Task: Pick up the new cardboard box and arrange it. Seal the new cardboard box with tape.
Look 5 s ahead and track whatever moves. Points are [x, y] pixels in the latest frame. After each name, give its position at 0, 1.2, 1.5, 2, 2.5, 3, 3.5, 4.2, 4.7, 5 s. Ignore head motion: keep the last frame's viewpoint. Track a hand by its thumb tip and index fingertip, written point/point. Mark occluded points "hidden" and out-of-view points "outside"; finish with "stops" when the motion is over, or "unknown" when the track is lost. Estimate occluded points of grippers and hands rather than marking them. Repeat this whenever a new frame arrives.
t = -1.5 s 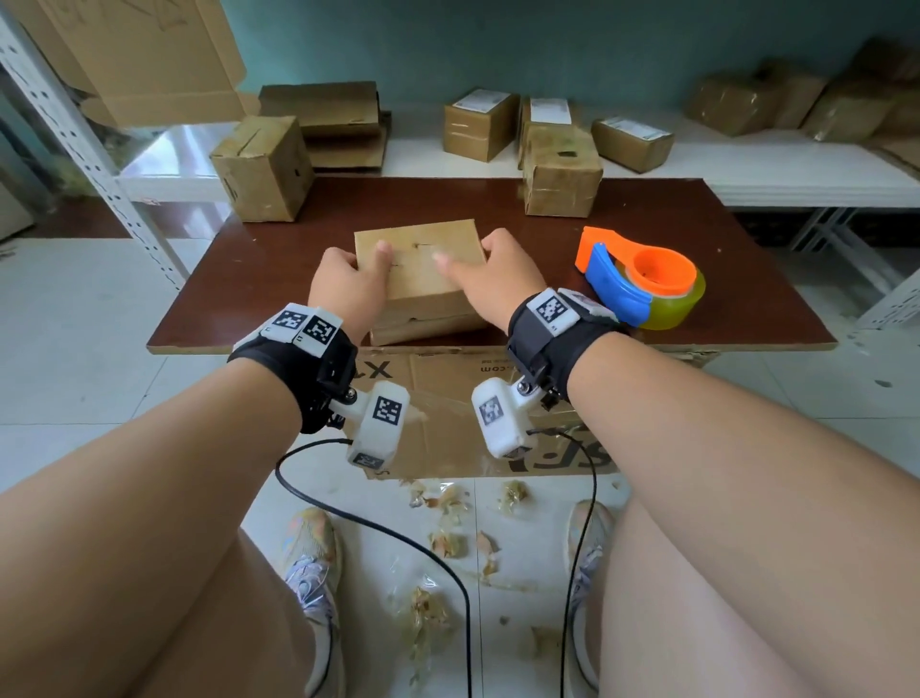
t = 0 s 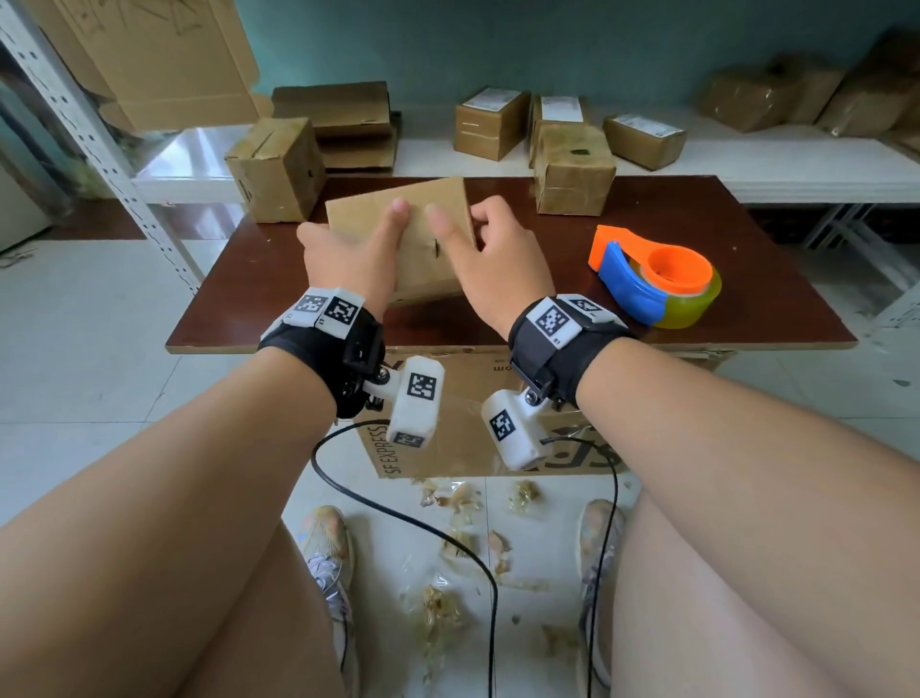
small brown cardboard box: [405, 239] [410, 258] [388, 253] [415, 249] [460, 252] [495, 246] [526, 276] [540, 278] [535, 278] [521, 277]
orange and blue tape dispenser: [657, 278] [657, 278] [657, 278] [657, 278] [657, 278] [657, 278] [657, 278] [647, 262] [606, 218] [597, 209]
left hand: [397, 198]/[345, 229] [386, 187]/[325, 229] [403, 207]/[327, 241] [387, 198]/[355, 238] [434, 217]/[412, 239] [417, 206]/[415, 222] [456, 226]/[444, 263] [464, 233]/[441, 249] [499, 273]/[488, 257] [478, 269]/[482, 254]
right hand: [435, 210]/[465, 226] [437, 227]/[471, 238] [440, 211]/[454, 237] [464, 189]/[472, 229] [458, 231]/[501, 232] [522, 209]/[544, 238] [534, 220]/[560, 231] [623, 262]/[648, 297] [605, 156]/[643, 219] [590, 157]/[638, 220]

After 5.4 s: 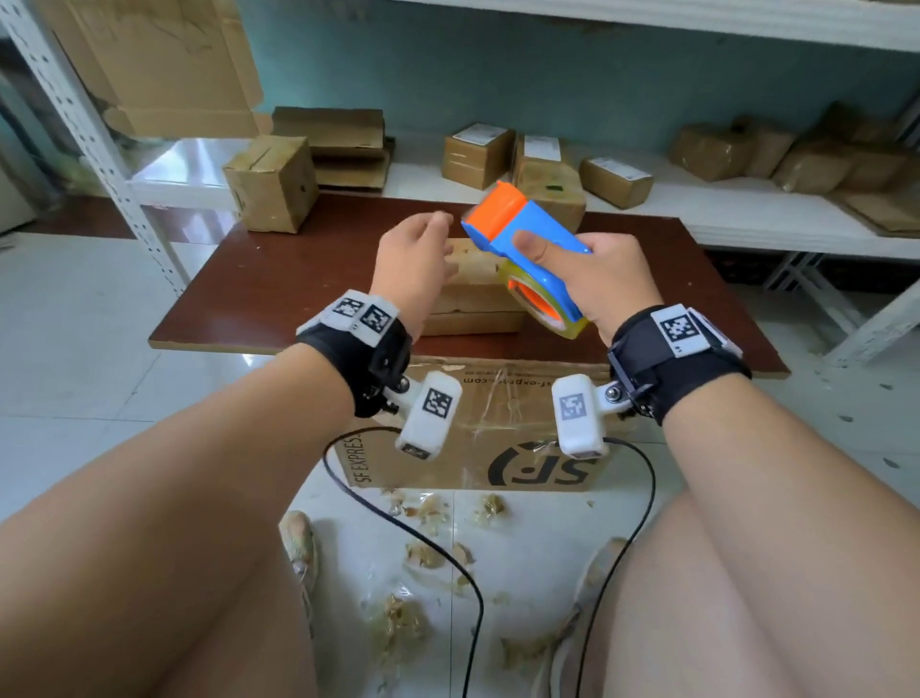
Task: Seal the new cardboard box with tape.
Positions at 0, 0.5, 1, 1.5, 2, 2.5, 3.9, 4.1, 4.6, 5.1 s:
small brown cardboard box: [470, 291] [470, 291] [470, 291] [470, 291] [470, 291] [470, 291] [470, 291] [499, 278] [488, 313] [475, 308]
orange and blue tape dispenser: [528, 259] [503, 284] [494, 290] [491, 295] [523, 301] [615, 271] [598, 304] stops
piece of clear tape: hidden hidden hidden hidden [441, 245] [551, 227] [517, 220] [508, 226] [493, 231] [464, 240]
left hand: [439, 220]/[455, 227] [443, 242]/[456, 250] [433, 259]/[442, 261] [428, 262]/[433, 263] [427, 232]/[426, 233] [527, 229]/[529, 223] [439, 232]/[375, 192] [446, 268]/[401, 211] [484, 270]/[427, 280] [488, 278]/[447, 265]
right hand: [510, 229]/[580, 272] [484, 271]/[530, 299] [471, 286]/[534, 309] [472, 300]/[539, 311] [500, 300]/[574, 320] [584, 246]/[635, 284] [531, 234]/[538, 245] [524, 240]/[529, 254] [507, 247]/[514, 255] [480, 259]/[486, 264]

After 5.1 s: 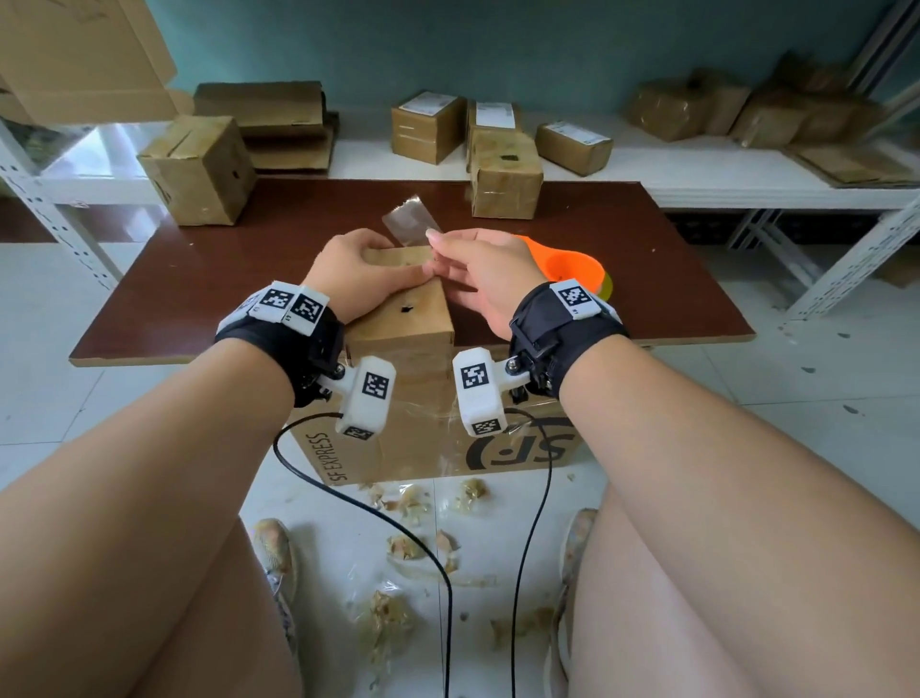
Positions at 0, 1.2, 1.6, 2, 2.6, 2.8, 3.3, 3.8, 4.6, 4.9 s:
small brown cardboard box: [404, 305] [401, 324] [402, 324] [405, 322] [404, 323] stops
piece of clear tape: [410, 222] [395, 248] [393, 250] [392, 249] [395, 252] [398, 249] [410, 251] [413, 246] [397, 257] [396, 258]
left hand: [440, 261]/[398, 250] [417, 273]/[398, 266] [416, 269]/[394, 262] [413, 270]/[398, 263] [400, 268]/[396, 259] [394, 250]/[394, 254] [402, 231]/[400, 248] [406, 229]/[402, 244] [376, 238]/[376, 260] [378, 239]/[373, 265]
right hand: [429, 241]/[437, 246] [407, 275]/[414, 269] [410, 272]/[436, 242] [420, 280]/[422, 269] [428, 257]/[423, 274] [429, 256]/[421, 274] [432, 264]/[421, 260] [431, 261]/[424, 263] stops

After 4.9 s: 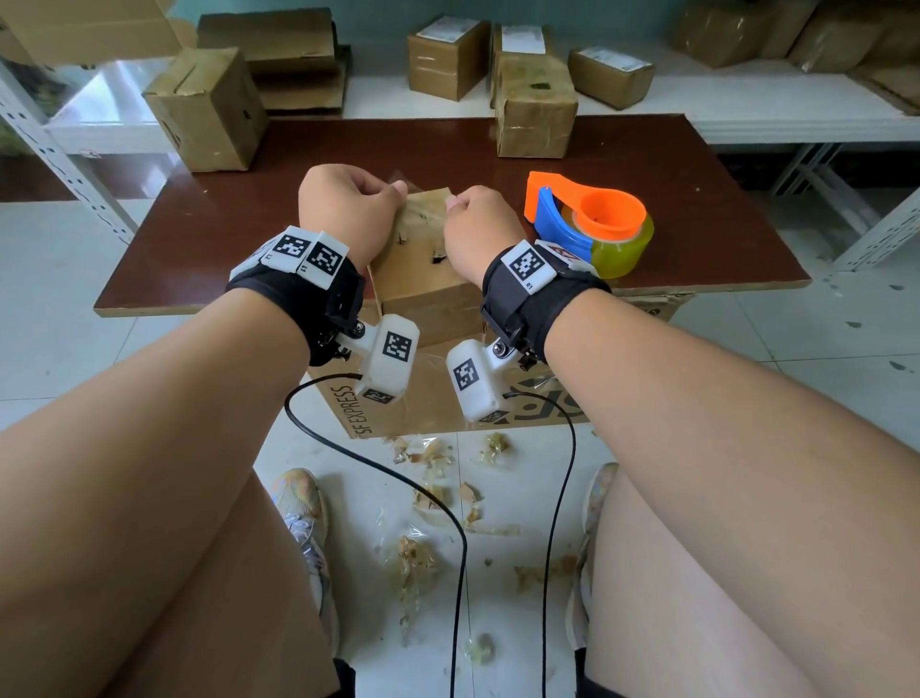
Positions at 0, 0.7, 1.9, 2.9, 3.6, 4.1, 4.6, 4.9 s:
small brown cardboard box: [424, 263] [423, 262] [400, 205] [409, 197] [434, 193] [418, 194] [408, 195] [413, 203]
piece of clear tape: [420, 197] [422, 207] [390, 152] [411, 136] [430, 136] [417, 134] [409, 136] [415, 144]
left hand: [400, 176]/[396, 204] [400, 183]/[384, 211] [355, 135]/[382, 165] [377, 100]/[359, 134] [375, 116]/[392, 124] [357, 124]/[377, 132] [347, 116]/[362, 124] [415, 121]/[368, 134]
right hand: [456, 193]/[452, 208] [460, 193]/[456, 231] [409, 160]/[431, 119] [430, 158]/[422, 126] [482, 115]/[451, 138] [453, 138]/[443, 127] [445, 119]/[440, 126] [443, 121]/[432, 161]

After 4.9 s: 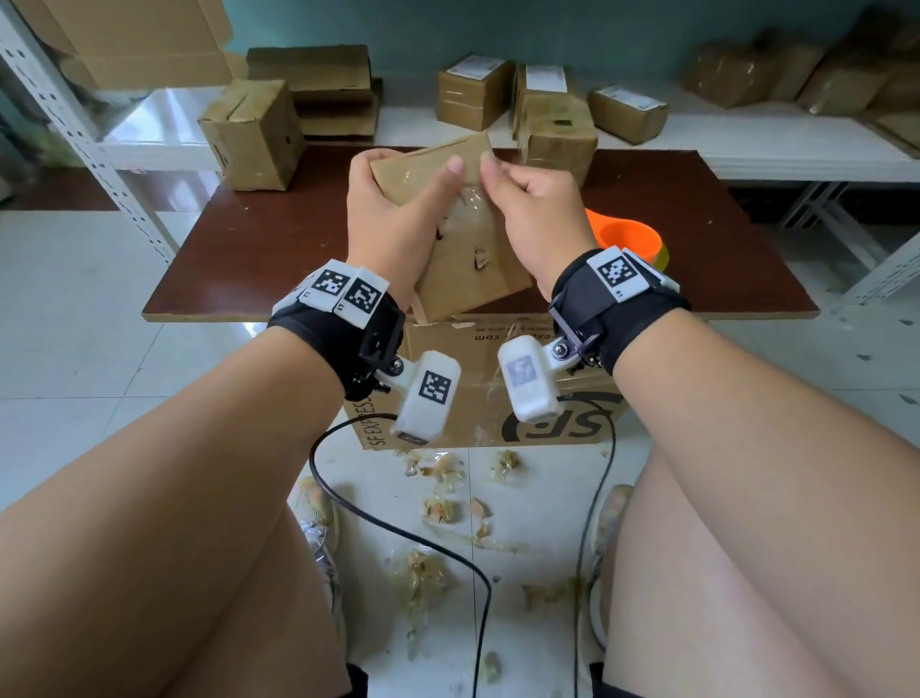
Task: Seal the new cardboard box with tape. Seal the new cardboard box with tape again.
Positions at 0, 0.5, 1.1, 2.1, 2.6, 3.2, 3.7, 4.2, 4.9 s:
small brown cardboard box: [460, 230] [455, 233] [465, 233] [459, 251] [515, 270] stops
orange and blue tape dispenser: [627, 242] [627, 242] [627, 242] [627, 242] [594, 240] [584, 207] [576, 207] [558, 226] [555, 227]
left hand: [457, 157]/[411, 166] [408, 150]/[398, 162] [474, 211]/[452, 210] [425, 209]/[407, 215] [442, 221]/[457, 226] [485, 157]/[518, 205] [464, 173]/[477, 184] [462, 205]/[484, 208] [473, 188]/[480, 193]
right hand: [482, 157]/[467, 190] [486, 171]/[470, 175] [506, 183]/[496, 199] [518, 194]/[531, 226] [578, 237]/[606, 253] [557, 151]/[619, 224] [552, 167]/[603, 231] [538, 188]/[588, 240] [539, 204]/[589, 246]

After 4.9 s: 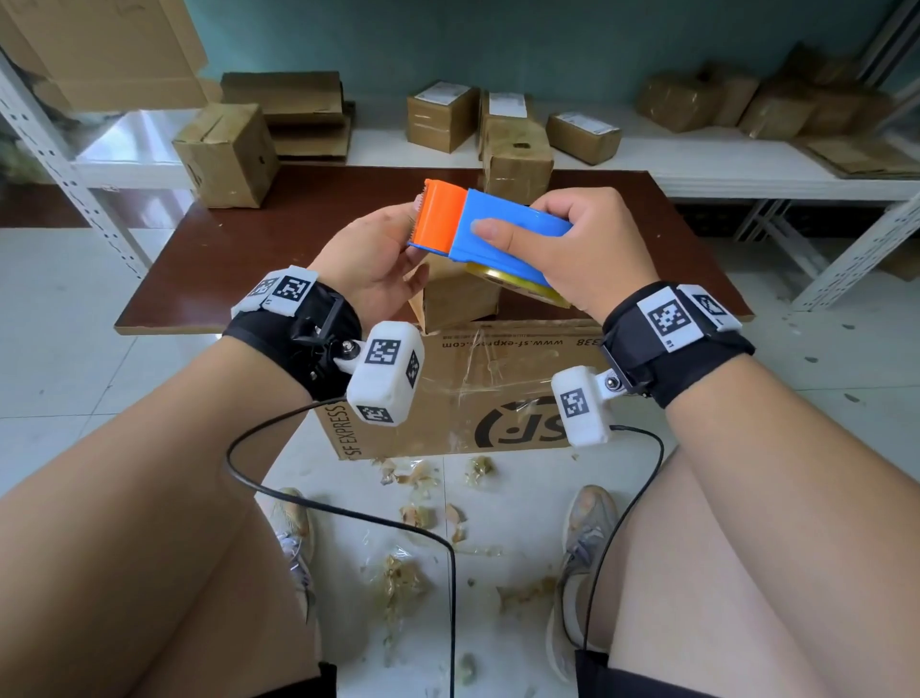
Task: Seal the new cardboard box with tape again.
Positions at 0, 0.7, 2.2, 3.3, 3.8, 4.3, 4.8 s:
small brown cardboard box: [457, 285] [457, 285] [457, 285] [444, 273] [442, 258] [466, 278] [466, 278]
orange and blue tape dispenser: [492, 240] [508, 250] [596, 239] stops
piece of clear tape: hidden [432, 218] [455, 185] [483, 220] [476, 207] [455, 222] [442, 211]
left hand: [431, 206]/[437, 211] [420, 204]/[434, 220] [446, 194]/[444, 192] [441, 308]/[448, 247] [451, 293]/[427, 233] [450, 229]/[431, 220] [422, 202]/[423, 206]
right hand: [484, 221]/[533, 257] [503, 233]/[553, 263] [472, 187]/[468, 222] [493, 237]/[491, 246] [489, 232]/[492, 231] [480, 232]/[474, 243] [457, 215]/[470, 225]

